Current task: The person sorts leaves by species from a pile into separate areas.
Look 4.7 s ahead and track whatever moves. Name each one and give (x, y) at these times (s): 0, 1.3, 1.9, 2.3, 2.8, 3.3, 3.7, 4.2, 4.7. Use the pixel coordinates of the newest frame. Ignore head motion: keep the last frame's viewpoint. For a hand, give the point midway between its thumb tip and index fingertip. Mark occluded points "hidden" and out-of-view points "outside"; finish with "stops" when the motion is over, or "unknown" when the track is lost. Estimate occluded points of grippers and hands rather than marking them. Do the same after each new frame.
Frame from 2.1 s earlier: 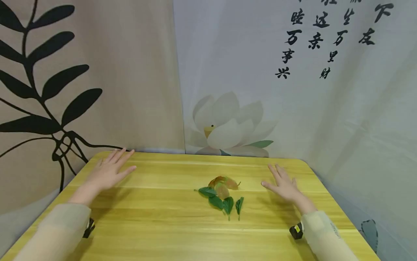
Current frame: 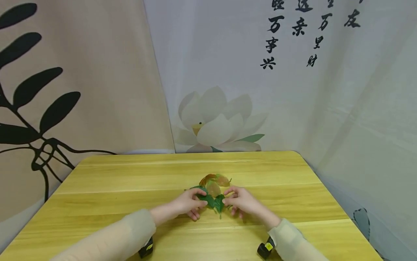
broad green leaf: (208, 200) (213, 197) (212, 197) (206, 197) (203, 200) (186, 197) (162, 186) (135, 178) (119, 178)
left hand: (204, 198) (207, 196) (206, 194) (202, 194) (198, 198) (181, 194) (157, 184) (131, 175) (115, 174)

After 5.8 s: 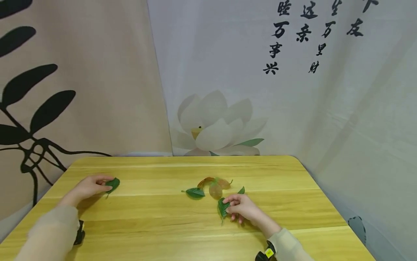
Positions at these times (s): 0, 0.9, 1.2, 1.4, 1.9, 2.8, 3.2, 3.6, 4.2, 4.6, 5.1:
small green leaf: (223, 208) (184, 183) (158, 180) (149, 182) (137, 185) (132, 185) (131, 184) (134, 184) stops
left hand: (110, 183) (112, 185) (111, 185) (111, 186) (112, 185) (111, 185) (112, 183) (112, 180) (108, 173) (148, 169) (187, 186)
right hand: (220, 207) (181, 184) (154, 180) (144, 182) (133, 185) (128, 184) (126, 182) (132, 176) (187, 174) (232, 178) (241, 189)

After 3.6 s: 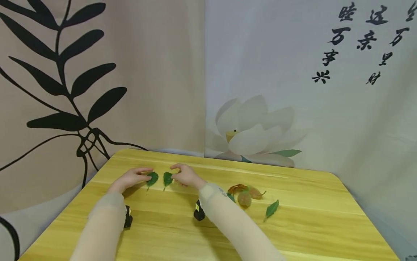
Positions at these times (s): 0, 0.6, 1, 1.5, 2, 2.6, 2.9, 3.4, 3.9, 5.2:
narrow folded green leaf: (272, 209) (272, 209) (272, 209) (272, 209) (275, 209) (274, 204) (278, 206) (281, 205) (277, 210) (275, 208)
left hand: (149, 173) (147, 166) (185, 167) (220, 188) (225, 195) (224, 198) stops
right hand: (167, 172) (222, 176) (267, 185) (275, 198) (272, 202) (272, 201) (276, 200) (276, 196) (270, 202) (266, 205)

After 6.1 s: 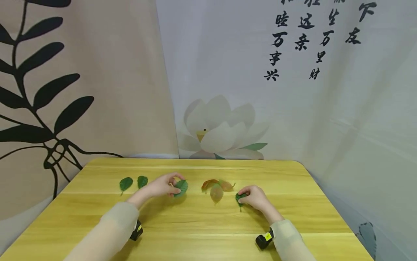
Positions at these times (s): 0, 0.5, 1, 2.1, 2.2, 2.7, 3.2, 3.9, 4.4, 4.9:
oval green leaf: (180, 188) (162, 191) (161, 186) (157, 180) (157, 180) (158, 183) stops
narrow folded green leaf: (240, 199) (240, 198) (240, 198) (240, 198) (240, 198) (241, 197) (239, 191) (204, 171) (185, 174) (174, 177)
left hand: (179, 185) (161, 188) (160, 183) (155, 177) (156, 177) (157, 181) stops
right hand: (234, 197) (234, 197) (234, 196) (235, 195) (235, 195) (235, 195) (233, 188) (199, 169) (181, 173) (169, 176)

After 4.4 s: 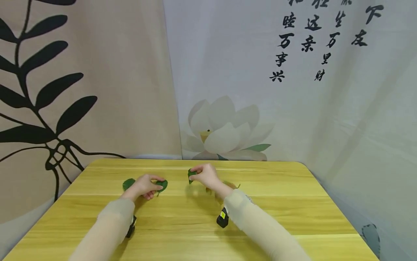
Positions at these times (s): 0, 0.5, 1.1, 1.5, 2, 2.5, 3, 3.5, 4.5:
narrow folded green leaf: (192, 175) (179, 178) (176, 184) (175, 186) (176, 185) (177, 184) (181, 184) stops
left hand: (160, 184) (160, 184) (160, 184) (160, 184) (160, 184) (159, 182) (162, 175) (191, 177) (214, 181)
right hand: (186, 174) (174, 178) (171, 184) (170, 185) (171, 185) (172, 181) (179, 172) (211, 171) (225, 188)

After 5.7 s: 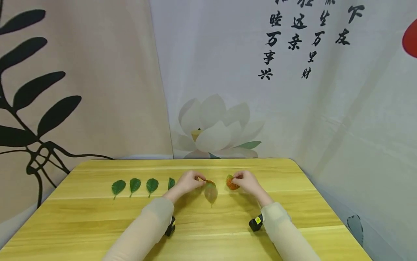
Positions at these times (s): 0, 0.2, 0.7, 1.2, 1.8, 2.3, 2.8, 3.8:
orange leaf with green tip: (232, 183) (237, 183) (240, 185) (239, 190) stops
red-orange leaf: (206, 182) (207, 182) (207, 179) (212, 180) (209, 175) (195, 178) (172, 194) (161, 219)
left hand: (202, 181) (202, 179) (204, 175) (206, 174) (204, 172) (190, 174) (167, 190) (157, 216)
right hand: (228, 180) (234, 177) (239, 178) (235, 185) (234, 187) stops

